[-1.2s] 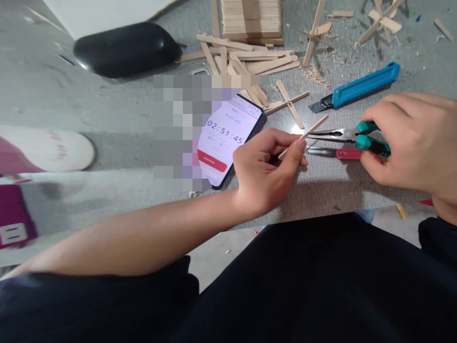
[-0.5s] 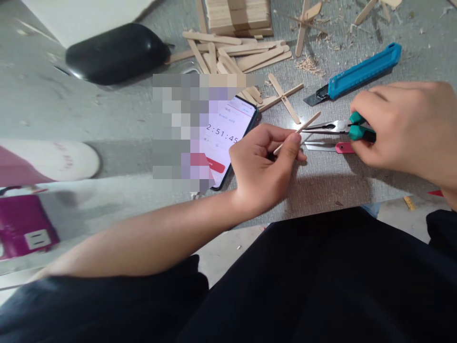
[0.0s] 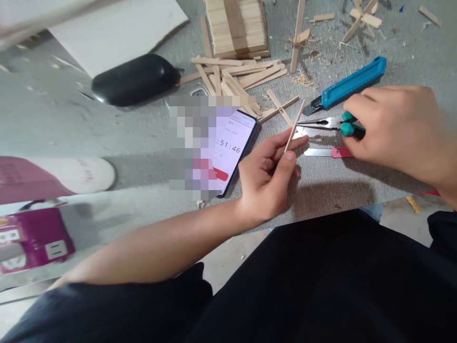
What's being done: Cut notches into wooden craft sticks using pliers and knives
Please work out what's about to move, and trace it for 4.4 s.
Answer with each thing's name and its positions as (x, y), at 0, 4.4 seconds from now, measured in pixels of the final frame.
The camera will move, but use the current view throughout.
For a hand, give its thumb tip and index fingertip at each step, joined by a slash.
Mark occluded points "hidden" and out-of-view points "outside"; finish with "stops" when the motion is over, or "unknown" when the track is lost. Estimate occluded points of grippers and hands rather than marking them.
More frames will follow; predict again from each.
green-handled needle-nose pliers: (340, 124) (348, 145)
notched wooden craft stick: (294, 127) (305, 168)
left hand: (297, 151)/(297, 134) (309, 153)/(306, 177)
right hand: (343, 133)/(352, 127) (341, 153)/(335, 153)

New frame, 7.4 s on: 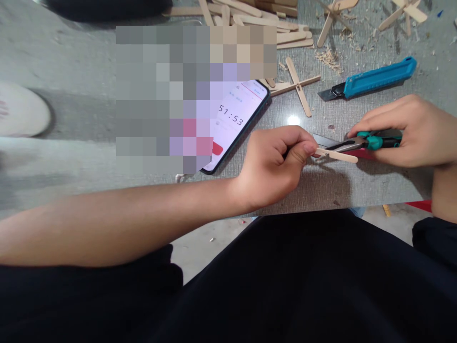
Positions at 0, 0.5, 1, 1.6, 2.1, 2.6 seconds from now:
green-handled needle-nose pliers: hidden hidden (360, 145) (363, 123) (361, 124) (358, 126)
notched wooden craft stick: (325, 152) (323, 151) (324, 159) (327, 139) (321, 128) (318, 122)
left hand: (315, 141)/(314, 161) (312, 141)/(313, 162) (334, 147)/(314, 169) (331, 132)/(318, 155) (330, 124)/(313, 148) (329, 124)/(308, 146)

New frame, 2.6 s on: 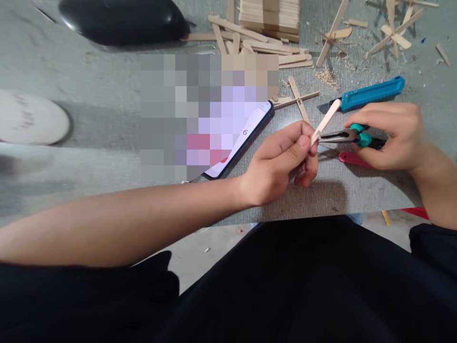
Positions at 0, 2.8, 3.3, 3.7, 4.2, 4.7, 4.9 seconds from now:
green-handled needle-nose pliers: (354, 136) hidden hidden (387, 145) (388, 153) (395, 116) (426, 78)
notched wooden craft stick: (317, 133) (323, 153) (331, 153) (335, 152) (337, 152) (316, 135) (317, 135)
left hand: (326, 136)/(308, 154) (318, 145)/(314, 165) (323, 146)/(315, 166) (321, 146)/(318, 164) (324, 145)/(318, 164) (312, 129)/(300, 151) (309, 133)/(297, 149)

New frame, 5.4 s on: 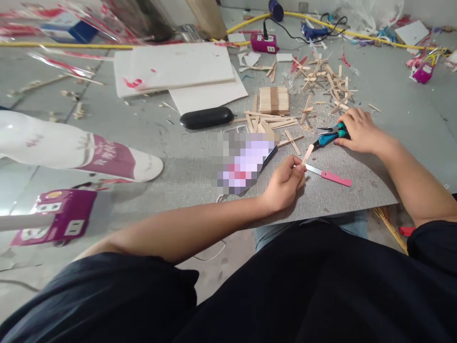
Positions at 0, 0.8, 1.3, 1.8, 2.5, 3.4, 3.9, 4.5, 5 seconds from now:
green-handled needle-nose pliers: (338, 131) (363, 129) stops
notched wooden craft stick: (305, 159) (303, 153) (319, 145) (307, 133) (310, 122) (317, 126) (319, 132) (320, 133) (321, 119)
wooden craft stick cross: (292, 141) hidden hidden (320, 148) hidden hidden hidden hidden (299, 116)
left hand: (308, 163)/(301, 173) (307, 159)/(298, 164) (324, 148)/(313, 157) (313, 132)/(306, 147) (307, 120)/(303, 140) (309, 127)/(303, 136) (312, 127)/(306, 138) (313, 130)/(306, 136) (301, 113)/(301, 122)
right hand: (333, 142)/(336, 126) (301, 130)/(303, 132) (324, 130)/(324, 134) (310, 142)/(312, 150) (331, 128)/(337, 134) (337, 127)/(343, 134) (326, 136)/(333, 140) (322, 131)/(327, 141) (322, 129)/(328, 121)

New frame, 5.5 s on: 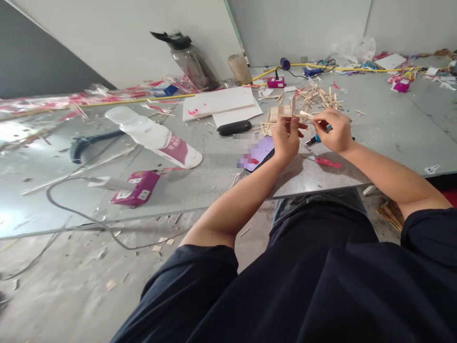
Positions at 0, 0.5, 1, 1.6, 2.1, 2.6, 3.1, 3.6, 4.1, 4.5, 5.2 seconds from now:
wooden craft stick cross: (292, 115) (296, 117) (298, 119) (297, 119) (302, 120) (303, 121) (305, 121) stops
left hand: (296, 113)/(296, 122) (300, 116)/(302, 123) (302, 119)/(304, 127) (302, 115)/(302, 129) (307, 120)/(307, 128) (309, 122)/(309, 129) (311, 124)/(309, 132) (311, 123)/(309, 132) (314, 120)/(311, 130) (315, 121)/(311, 131) (311, 124)/(310, 130)
right hand: (311, 121)/(312, 126) (315, 120)/(311, 125) (314, 123)/(310, 124) (313, 120)/(312, 122) (312, 124)/(309, 125) (311, 127)/(304, 125) (311, 130)/(303, 127) (311, 130)/(302, 129) (316, 120)/(312, 105) (311, 125)/(308, 103) (311, 124)/(304, 106)

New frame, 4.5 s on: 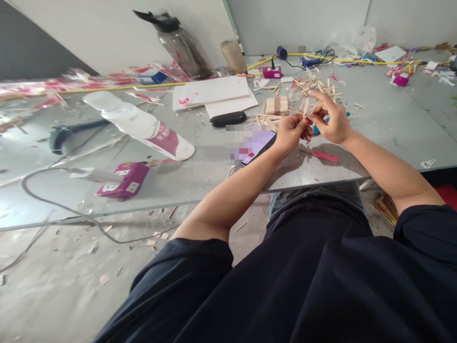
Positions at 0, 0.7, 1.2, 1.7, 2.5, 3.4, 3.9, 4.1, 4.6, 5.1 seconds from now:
left hand: (313, 114)/(308, 124) (308, 116)/(307, 123) (307, 112)/(306, 122) (297, 114)/(297, 121) (308, 120)/(306, 119) (302, 117)/(302, 113) (300, 119)/(301, 112) (299, 119)/(296, 109) (310, 121)/(303, 117) (307, 115)/(301, 118)
right hand: (309, 117)/(305, 94) (309, 116)/(302, 97) (305, 118)/(307, 120) (306, 112)/(311, 114) (310, 112)/(314, 112) (305, 118)/(307, 106) (309, 121)/(307, 108) (310, 121)/(307, 109) (307, 117)/(309, 112) (307, 118)/(310, 117)

